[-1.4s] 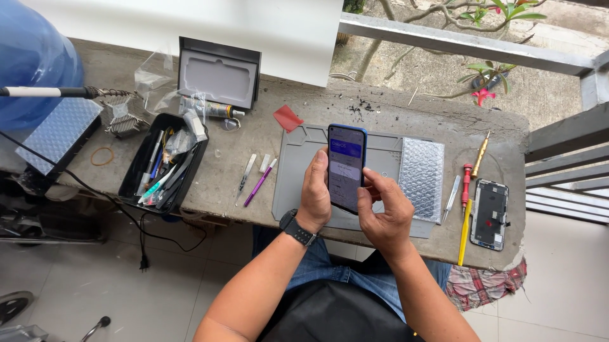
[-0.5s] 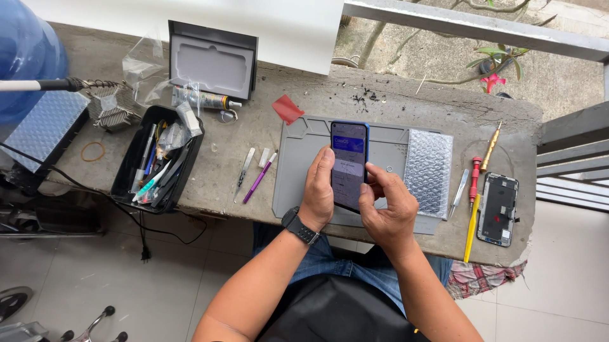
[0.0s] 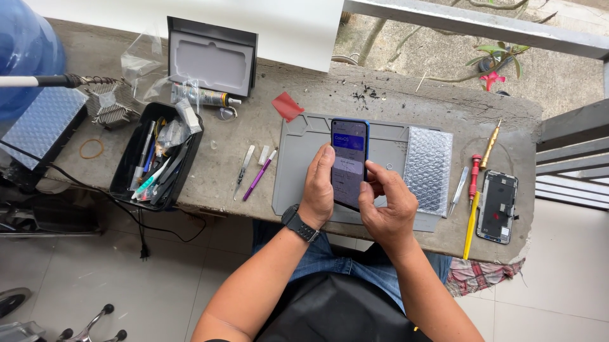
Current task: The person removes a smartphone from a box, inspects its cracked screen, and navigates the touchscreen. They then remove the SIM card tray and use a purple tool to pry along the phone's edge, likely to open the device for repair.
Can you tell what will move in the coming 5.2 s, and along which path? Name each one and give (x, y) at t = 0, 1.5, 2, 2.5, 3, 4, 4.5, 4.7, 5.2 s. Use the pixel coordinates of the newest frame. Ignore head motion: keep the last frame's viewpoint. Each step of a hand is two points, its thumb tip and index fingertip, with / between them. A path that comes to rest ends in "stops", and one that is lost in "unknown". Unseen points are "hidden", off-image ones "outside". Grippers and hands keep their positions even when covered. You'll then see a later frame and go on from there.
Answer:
blue smartphone with cracked screen: (349, 163) (351, 158) (350, 159) (351, 159) (353, 159) (352, 154) (350, 155) (341, 156) (335, 160)
left hand: (329, 152)/(347, 147) (334, 146)/(347, 142) (330, 145)/(345, 141) (329, 146)/(345, 142) (330, 143)/(348, 142) (335, 145)/(347, 140) (352, 159)/(326, 135) (346, 165)/(314, 139) (330, 170)/(308, 144)
right hand: (365, 181)/(368, 163) (369, 181)/(384, 153) (365, 180)/(384, 152) (346, 188)/(355, 158) (343, 192)/(348, 173) (374, 175)/(373, 155) (372, 173)/(368, 155) (367, 170)/(361, 154) (361, 170)/(354, 155)

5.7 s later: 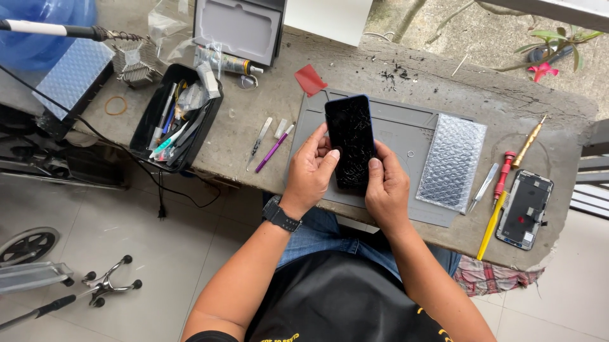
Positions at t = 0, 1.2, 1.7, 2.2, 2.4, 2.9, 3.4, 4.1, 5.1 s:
blue smartphone with cracked screen: (352, 142) (341, 144) (348, 140) (357, 140) (358, 141) (351, 143) (348, 144) (382, 155) (386, 154)
left hand: (336, 151)/(325, 122) (330, 150)/(317, 123) (336, 151)/(321, 120) (365, 145)/(351, 115) (351, 141)/(368, 135) (330, 127)/(370, 136) (342, 143)/(358, 128) (359, 120)/(360, 125) (366, 112)/(367, 127)
right hand: (378, 157)/(372, 139) (369, 159)/(363, 140) (373, 158)/(370, 138) (374, 169)/(368, 146) (370, 178)/(367, 161) (394, 169)/(389, 162) (397, 155)/(392, 140) (400, 159)/(403, 139) (403, 158)/(412, 136)

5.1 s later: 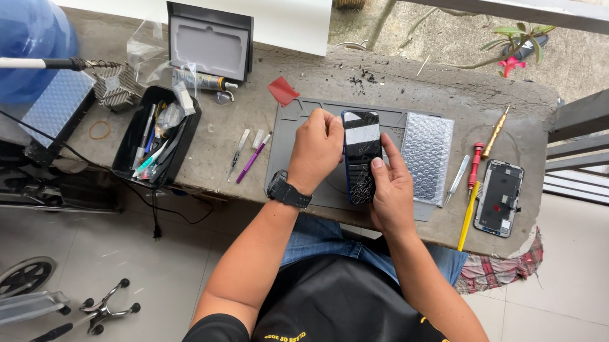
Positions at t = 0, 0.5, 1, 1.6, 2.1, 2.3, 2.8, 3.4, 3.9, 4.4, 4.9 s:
blue smartphone with cracked screen: (363, 157) (366, 155) (369, 155) (369, 156) (359, 154) (356, 153) (352, 150) (361, 154) (436, 152) (347, 170) (349, 171)
SIM card tray: hidden hidden hidden (333, 121) (298, 121) (262, 117) (260, 112) (268, 117) stops
small metal SIM ejector pin: (376, 156) (376, 156) (376, 156) (376, 156) (376, 156) (376, 156) (376, 156) (376, 156) (376, 156) (404, 153) hidden
left hand: (335, 118)/(339, 133) (345, 118)/(345, 120) (343, 118)/(350, 117) (315, 122)/(334, 111) (284, 120)/(284, 121) (250, 115)/(250, 116) (248, 111)/(249, 115) (257, 120)/(255, 119) (350, 158)/(350, 163) (336, 159)/(345, 161) (335, 155)/(344, 166)
right hand: (378, 159)/(386, 137) (382, 158)/(397, 132) (384, 162)/(397, 138) (385, 158)/(398, 135) (375, 157)/(383, 135) (370, 155)/(378, 133) (365, 152)/(371, 128) (381, 153)/(386, 132) (458, 157)/(463, 134) (411, 154)/(407, 153) (410, 160)/(410, 169)

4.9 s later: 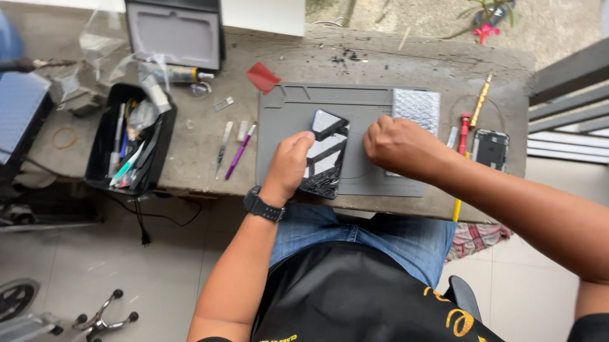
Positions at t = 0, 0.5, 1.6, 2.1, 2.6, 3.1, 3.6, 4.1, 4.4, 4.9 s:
blue smartphone with cracked screen: (325, 154) (323, 149) (320, 159) (363, 146) (387, 146) (384, 144) (377, 143) (359, 141) (340, 150) (342, 152)
left hand: (309, 138)/(319, 149) (318, 139)/(321, 124) (324, 141)/(311, 158) (360, 137)/(357, 106) (403, 159)/(381, 106) (379, 142)/(363, 103) (366, 135)/(335, 105) (352, 133)/(339, 105) (345, 143)/(316, 114) (349, 148)/(323, 114)
right hand: (385, 136)/(386, 145) (379, 118)/(380, 107) (245, 103)/(223, 104) (387, 149)/(387, 131) (399, 149)/(376, 139) (404, 145)/(375, 133) (413, 142)/(384, 138) (383, 147)/(367, 136) (357, 167)/(352, 162) (363, 196)/(358, 177)

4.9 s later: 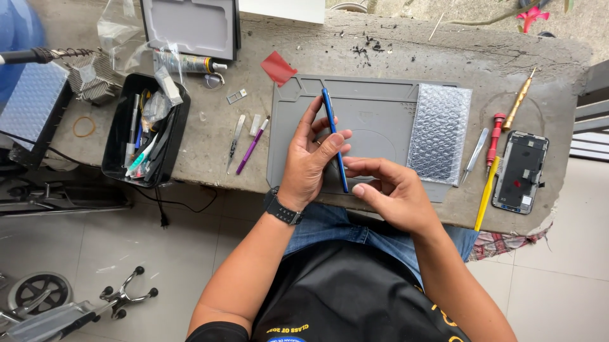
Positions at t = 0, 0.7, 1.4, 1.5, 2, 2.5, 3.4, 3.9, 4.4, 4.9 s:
blue smartphone with cracked screen: (334, 140) (341, 144) (342, 145) (343, 144) (323, 140) (347, 130) (359, 122) (355, 117) (361, 127) (352, 119)
purple craft knife: (252, 147) (252, 147) (252, 147) (252, 147) (252, 147) (252, 147) (271, 119) (226, 172) (459, 139) (439, 152)
left hand: (340, 136)/(317, 98) (353, 149)/(324, 99) (354, 149)/(327, 100) (355, 149)/(326, 100) (322, 128)/(326, 109) (342, 109)/(353, 112) (354, 103)/(358, 123) (347, 101)/(356, 132) (371, 114)/(352, 100) (369, 112)/(330, 86)
right hand: (354, 188)/(349, 167) (353, 190)/(347, 156) (353, 189)/(350, 163) (355, 190)/(351, 163) (380, 161)/(372, 157) (337, 147)/(331, 140) (252, 152)/(258, 151) (250, 161)/(246, 160) (447, 141)/(444, 133) (404, 160)/(414, 150)

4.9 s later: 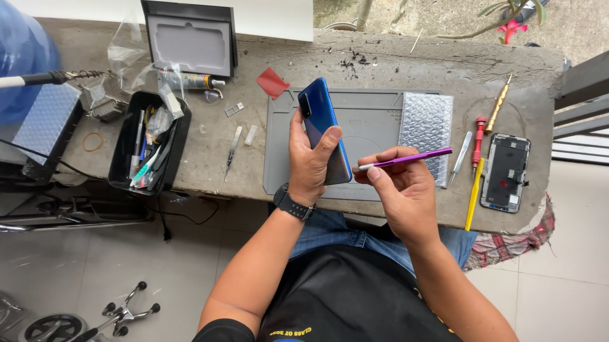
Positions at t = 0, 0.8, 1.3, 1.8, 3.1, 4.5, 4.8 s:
purple craft knife: (403, 160) (400, 162) (398, 164) (386, 173) (395, 168) (392, 163) (388, 162)
left hand: (337, 124)/(305, 101) (343, 128)/(302, 99) (350, 131)/(298, 96) (352, 135)/(298, 98) (356, 134)/(307, 99) (352, 134)/(313, 109) (355, 137)/(314, 110)
right hand: (372, 168)/(381, 158) (368, 169)/(376, 161) (366, 170)/(373, 161) (359, 172)/(363, 167) (362, 170)/(368, 164) (361, 167)/(367, 160) (361, 163)/(365, 157)

